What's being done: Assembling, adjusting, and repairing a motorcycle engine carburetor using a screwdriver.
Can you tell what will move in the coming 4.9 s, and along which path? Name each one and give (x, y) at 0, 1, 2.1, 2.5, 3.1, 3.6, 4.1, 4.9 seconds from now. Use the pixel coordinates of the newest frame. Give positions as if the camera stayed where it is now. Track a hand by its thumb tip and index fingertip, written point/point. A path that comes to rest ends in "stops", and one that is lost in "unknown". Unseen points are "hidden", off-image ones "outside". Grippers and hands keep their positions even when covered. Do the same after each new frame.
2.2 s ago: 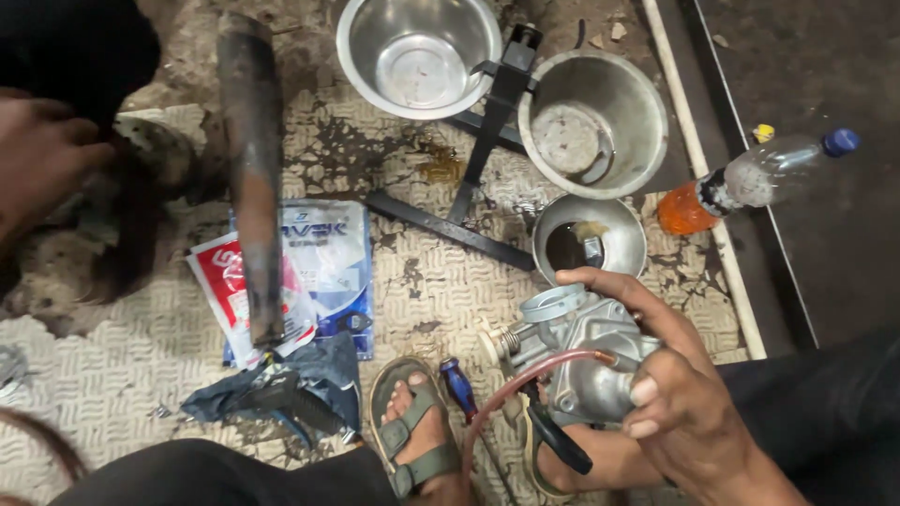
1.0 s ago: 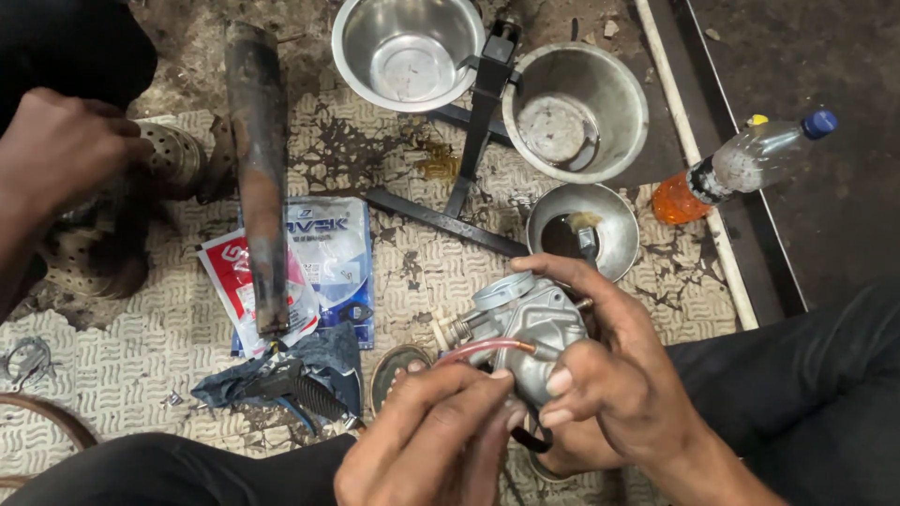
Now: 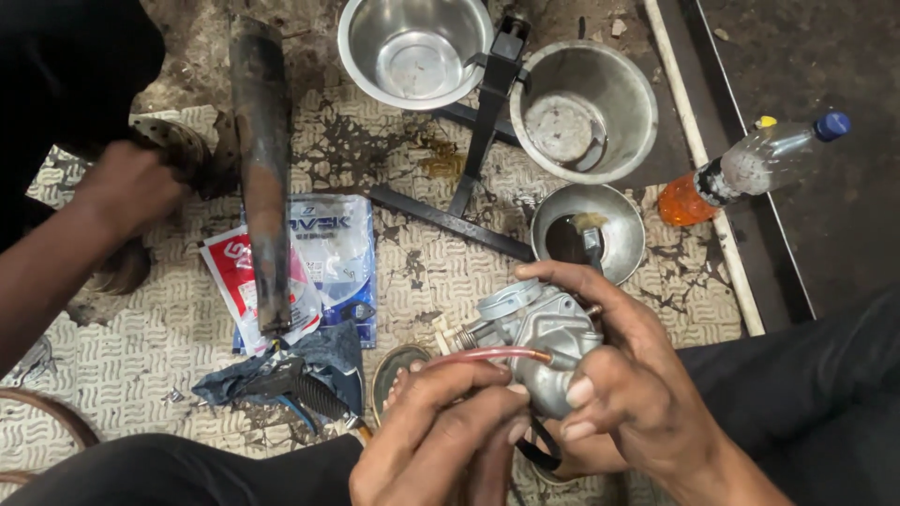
silver carburetor with hoses: (534, 340) (535, 345) (536, 341) (538, 334) (530, 327) (531, 332) (524, 338) (513, 341)
left hand: (528, 412)/(515, 401) (533, 415)/(511, 406) (529, 410)/(500, 398) (525, 399)/(501, 373) (504, 393)/(492, 369) (518, 400)/(494, 373) (510, 399)/(487, 380) (529, 417)/(477, 347)
right hand: (589, 403)/(529, 284) (591, 396)/(510, 285) (591, 397)/(533, 277) (584, 391)/(535, 269) (582, 372)/(527, 261) (575, 374)/(526, 268) (568, 380)/(515, 274) (545, 383)/(513, 276)

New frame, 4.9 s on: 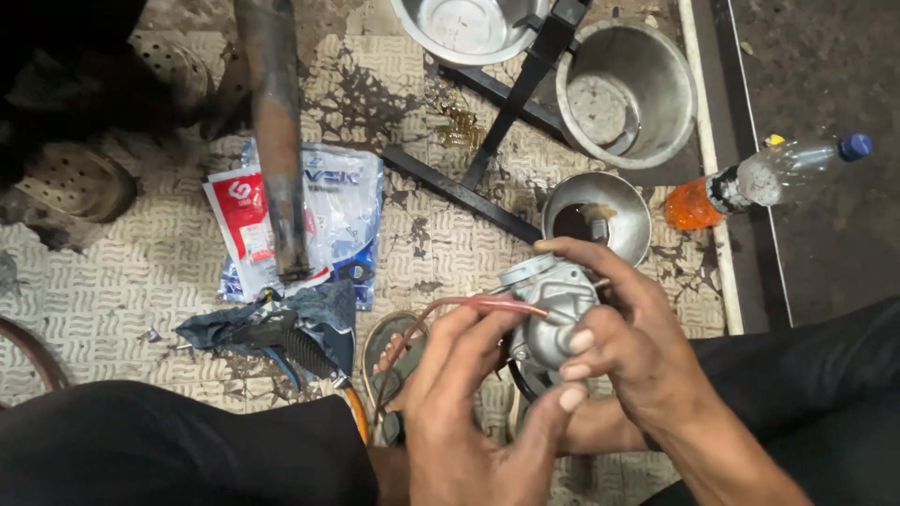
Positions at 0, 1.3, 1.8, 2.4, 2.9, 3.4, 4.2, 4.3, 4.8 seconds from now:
silver carburetor with hoses: (551, 312) (537, 370) (563, 408) (573, 423) (572, 417) (544, 385) (552, 396) (551, 397) (561, 398)
small silver screw: hidden hidden hidden hidden hidden (597, 303) (585, 361) (583, 363) hidden
left hand: (567, 387)/(522, 312) (571, 426)/(535, 329) unknown
right hand: (579, 358)/(546, 251) (562, 222)/(539, 206) (377, 210)/(375, 216) (368, 213)/(373, 213) (388, 182)/(384, 192) (626, 302)/(629, 277) (609, 356)/(612, 343) (607, 359)/(609, 349) (604, 393)/(596, 364)

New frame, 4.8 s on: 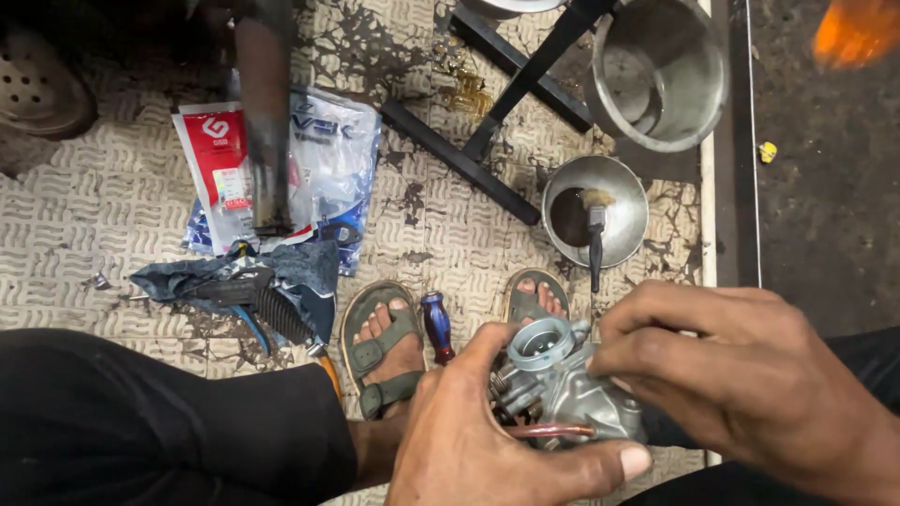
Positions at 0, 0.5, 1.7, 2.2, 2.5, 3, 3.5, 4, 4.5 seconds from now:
silver carburetor with hoses: (565, 388) (562, 391) (555, 413) (554, 418) (553, 413) (558, 415) (557, 408) (602, 414) hidden
left hand: (629, 459)/(565, 359) (622, 471)/(524, 346) (597, 492)/(475, 359) (598, 494)/(475, 364) (602, 490)/(496, 371) (605, 489)/(512, 376) (603, 473)/(494, 362) (551, 424)/(536, 393) (420, 306)/(411, 287)
right hand: (611, 386)/(608, 356) (629, 394)/(621, 364) (624, 433)/(611, 393) (627, 444)/(612, 408) (626, 433)/(601, 397) (627, 438)/(607, 392) (624, 406)/(605, 374) (393, 204)/(394, 206) (343, 184)/(344, 185)

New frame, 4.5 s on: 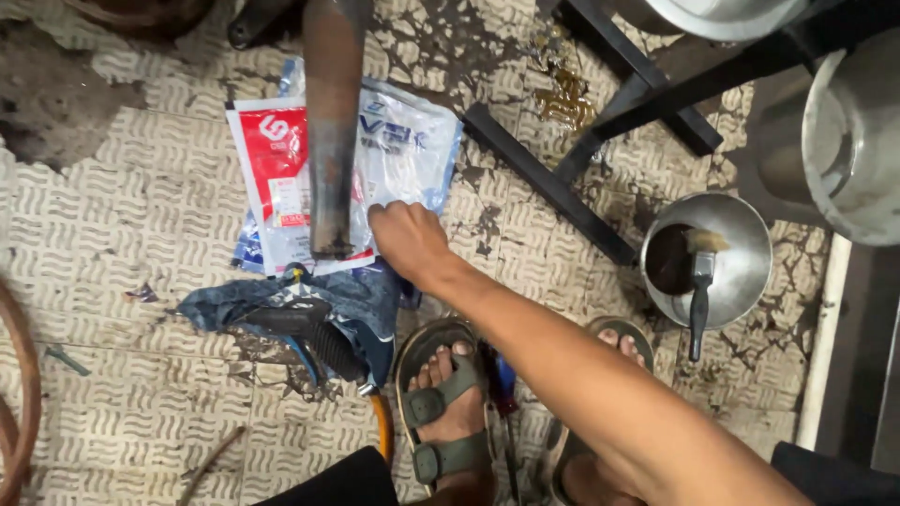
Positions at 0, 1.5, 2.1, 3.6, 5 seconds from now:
left hand: (462, 372)/(452, 347) outside outside outside outside
right hand: (385, 227)/(386, 226) outside outside outside outside

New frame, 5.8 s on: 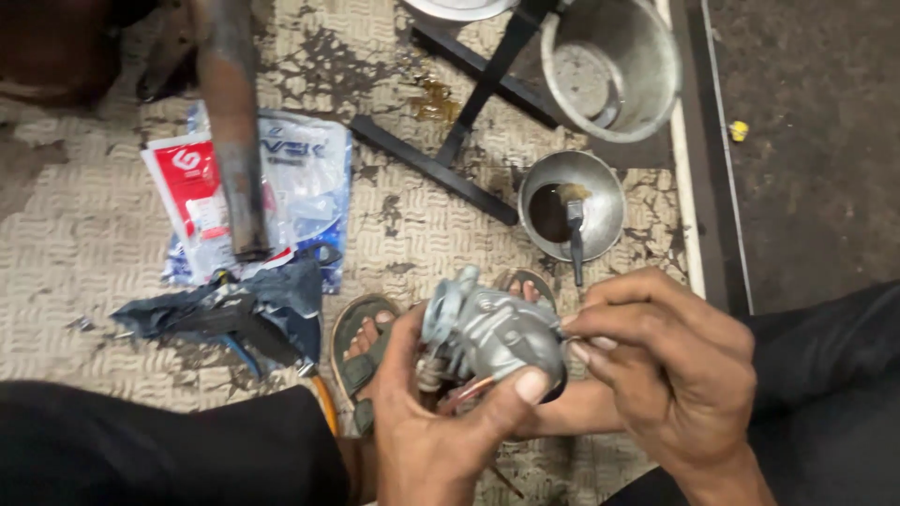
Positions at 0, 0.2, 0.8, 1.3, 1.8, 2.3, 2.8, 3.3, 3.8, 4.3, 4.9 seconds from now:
silver carburetor with hoses: (495, 335) (497, 331) (502, 330) (500, 332) (497, 328) (477, 327) (398, 301) (405, 314) (392, 306) (405, 308) (425, 315)
blue-handled screwdriver with long steel shaft: hidden hidden hidden hidden hidden hidden hidden hidden (529, 301) (552, 273) (595, 189)
left hand: (536, 373)/(477, 297) (536, 369)/(478, 297) (539, 367)/(479, 298) (535, 366)/(483, 301) (531, 363)/(481, 296) (510, 358)/(458, 294) (422, 343)/(361, 270) (433, 366)/(375, 274) (423, 382)/(357, 261) (433, 367)/(378, 263) (450, 391)/(390, 266)
right hand: (582, 328)/(580, 314) (584, 321)/(585, 321) (584, 324)/(587, 311) (574, 326)/(580, 312) (572, 324)/(575, 312) (635, 270)/(621, 262) (422, 377)/(436, 372) (448, 333)/(451, 310) (482, 322)/(480, 304) (515, 307)/(510, 296) (604, 208)/(603, 203)

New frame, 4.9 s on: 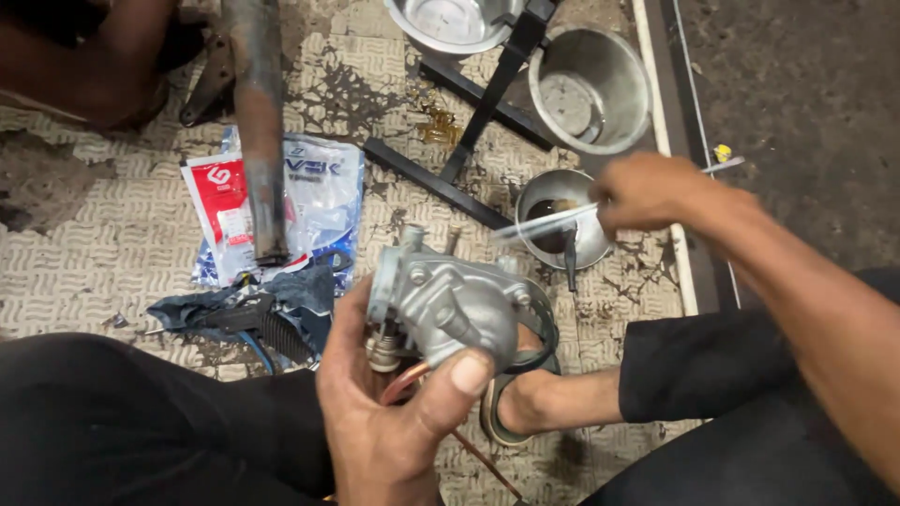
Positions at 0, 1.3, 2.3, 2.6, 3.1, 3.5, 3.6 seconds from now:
silver carburetor with hoses: (447, 306) (435, 315) (467, 314) (458, 302) (458, 311) (451, 297) (454, 307)
blue-handled screwdriver with long steel shaft: (598, 207) (572, 264) (540, 261) (513, 252) (517, 281) (493, 250) (483, 278)
left hand: (471, 364)/(415, 268) (457, 364)/(401, 280) (489, 359)/(426, 273) (483, 343)/(419, 271) (476, 343)/(420, 275) (476, 342)/(412, 269) (477, 346)/(412, 272)
right hand: (606, 224)/(606, 219) (514, 264)/(510, 275) (497, 262)/(490, 265) (470, 271)/(462, 279) (456, 280)/(451, 286) (458, 227)/(455, 235) (459, 242)/(457, 247)

